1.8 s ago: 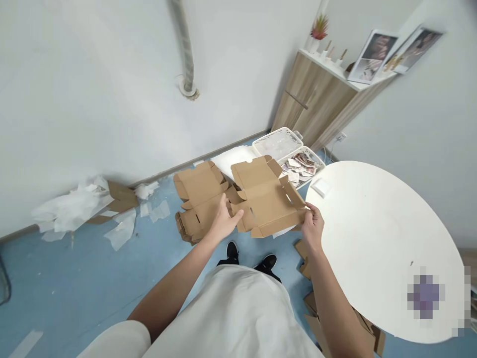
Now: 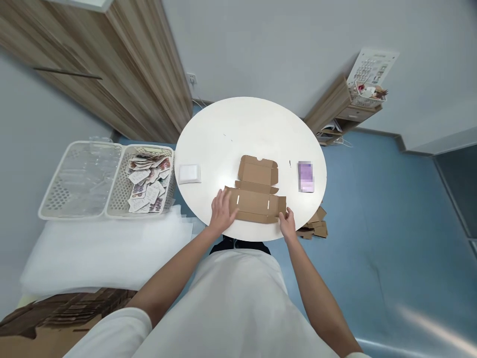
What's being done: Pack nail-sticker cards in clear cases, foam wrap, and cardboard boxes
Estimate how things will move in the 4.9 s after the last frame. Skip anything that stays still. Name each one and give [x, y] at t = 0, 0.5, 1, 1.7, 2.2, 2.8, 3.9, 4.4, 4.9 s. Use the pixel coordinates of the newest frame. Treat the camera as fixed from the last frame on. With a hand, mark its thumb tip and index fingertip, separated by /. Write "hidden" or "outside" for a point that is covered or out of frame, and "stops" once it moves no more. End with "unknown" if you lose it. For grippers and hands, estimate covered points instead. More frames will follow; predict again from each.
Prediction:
brown cardboard mailer box: [256, 194] [256, 189] [259, 183] [260, 184] [255, 198] [252, 203] [246, 205] [247, 202] [248, 200]
left hand: [237, 209]/[232, 193] [240, 218]/[245, 214] [246, 209]/[251, 198] [251, 208]/[252, 185] [242, 223]/[233, 197] [231, 217]/[226, 205] [228, 213]/[228, 208] [237, 226]/[230, 198] [238, 226]/[233, 196]
right hand: [281, 213]/[287, 207] [283, 191]/[284, 187] [277, 177]/[276, 174] [271, 194]/[274, 176] [263, 221]/[263, 196] [256, 228]/[262, 200] [253, 234]/[255, 201] [256, 229]/[254, 199] [271, 212]/[279, 202]

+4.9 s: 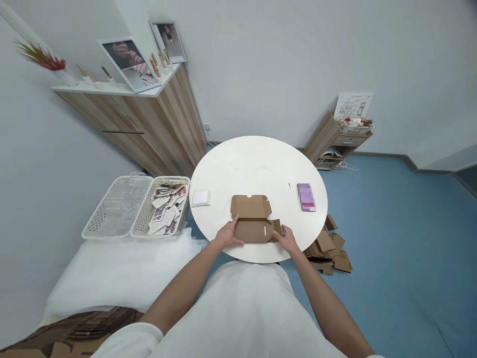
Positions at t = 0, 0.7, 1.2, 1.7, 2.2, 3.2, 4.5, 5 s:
brown cardboard mailer box: [252, 220] [256, 217] [263, 214] [269, 207] [273, 201] stops
white foam-wrapped case: [200, 198] [200, 198] [200, 198] [200, 198] [200, 198] [201, 196] [267, 208] [273, 210]
left hand: [244, 245]/[239, 217] [249, 243]/[241, 217] [257, 239]/[247, 217] [259, 230]/[253, 218] [266, 231]/[254, 215] [201, 205]/[194, 198] [260, 212]/[259, 209] [273, 223]/[269, 216]
right hand: [276, 231]/[283, 222] [270, 232]/[271, 230] [273, 225]/[278, 225] [283, 222]/[283, 217] [284, 226]/[288, 217] [213, 207]/[218, 201] [273, 213]/[273, 209] [277, 220]/[274, 211]

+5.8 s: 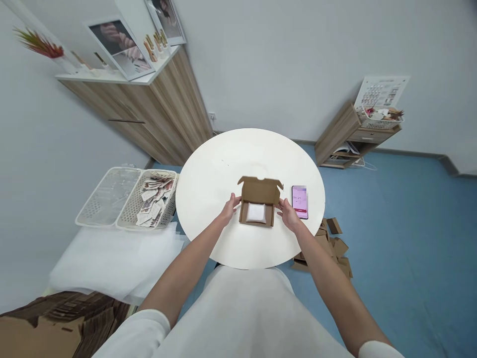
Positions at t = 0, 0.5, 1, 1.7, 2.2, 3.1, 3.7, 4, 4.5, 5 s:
brown cardboard mailer box: [259, 202] [258, 213] [259, 218] [258, 219] [249, 220] [250, 216] [248, 215] [248, 215] [249, 217] [252, 220]
left hand: [233, 194]/[245, 197] [232, 201]/[243, 206] [245, 226]/[245, 216] [245, 241]/[240, 220] [228, 234]/[228, 217] [224, 222]/[227, 210] [223, 208]/[225, 215] [222, 209]/[223, 216] [223, 219]/[223, 212] [222, 228]/[224, 219]
right hand: [286, 198]/[274, 197] [285, 206]/[274, 206] [273, 230]/[274, 217] [267, 242]/[276, 224] [258, 238]/[262, 223] [259, 222]/[260, 233] [260, 215]/[258, 223] [259, 216]/[256, 225] [255, 225]/[255, 221] [254, 233]/[256, 223]

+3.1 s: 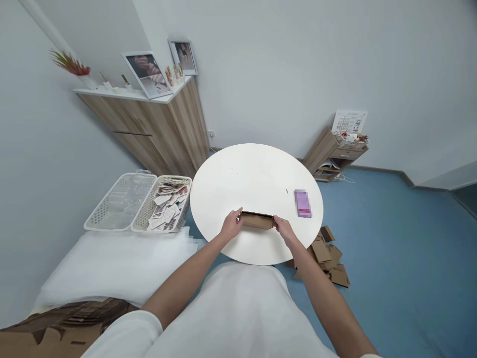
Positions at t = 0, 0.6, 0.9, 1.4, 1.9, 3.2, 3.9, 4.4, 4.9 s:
brown cardboard mailer box: [257, 221] [254, 220] [253, 222] [253, 224] [256, 227] [258, 251] [308, 265] [320, 253] [320, 253]
left hand: [243, 220]/[244, 209] [243, 206]/[243, 214] [242, 207]/[241, 214] [241, 216]/[238, 213] [241, 225]/[241, 218] [260, 236]/[254, 226] unknown
right hand: [275, 216]/[276, 227] [275, 211]/[272, 220] [274, 212]/[271, 221] [271, 220]/[269, 219] [270, 228]/[270, 220] [282, 240]/[282, 233] [367, 263]/[359, 261] [367, 267]/[374, 270] [307, 241]/[310, 232]

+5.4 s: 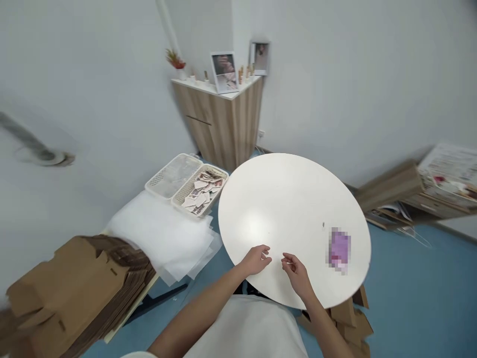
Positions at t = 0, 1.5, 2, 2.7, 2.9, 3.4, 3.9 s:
nail-sticker card: hidden hidden hidden [200, 185] [197, 186] [189, 220] [220, 258]
left hand: [271, 259]/[270, 251] [178, 239]/[181, 231] [194, 200]/[194, 196] [199, 187]/[202, 189] [196, 191]/[197, 190] [185, 220]/[187, 215] [216, 253]/[218, 237]
right hand: [284, 263]/[283, 256] [201, 234]/[203, 230] [199, 195]/[202, 189] [200, 192]/[203, 190] [199, 193]/[201, 192] [191, 225]/[194, 226] [227, 267]/[229, 266]

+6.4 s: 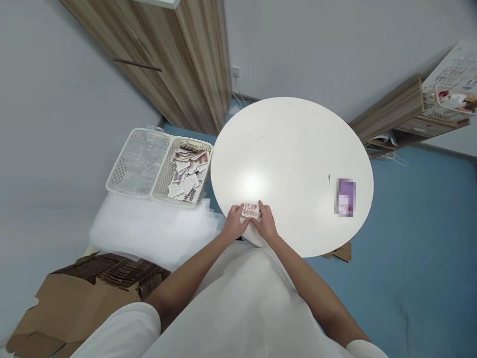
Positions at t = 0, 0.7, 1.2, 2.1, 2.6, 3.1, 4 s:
nail-sticker card: [250, 210] [238, 209] [229, 190] [229, 187] [229, 187] [229, 187] hidden
left hand: [249, 219]/[246, 203] [236, 220]/[232, 204] [227, 203]/[223, 186] [226, 210]/[218, 194] [229, 240]/[226, 230] [196, 263]/[195, 251] [152, 189]/[153, 181]
right hand: [252, 218]/[259, 200] [239, 221]/[247, 206] [229, 204]/[237, 189] [231, 219]/[236, 198] [244, 234]/[243, 220] [221, 241]/[220, 233] [171, 167]/[175, 162]

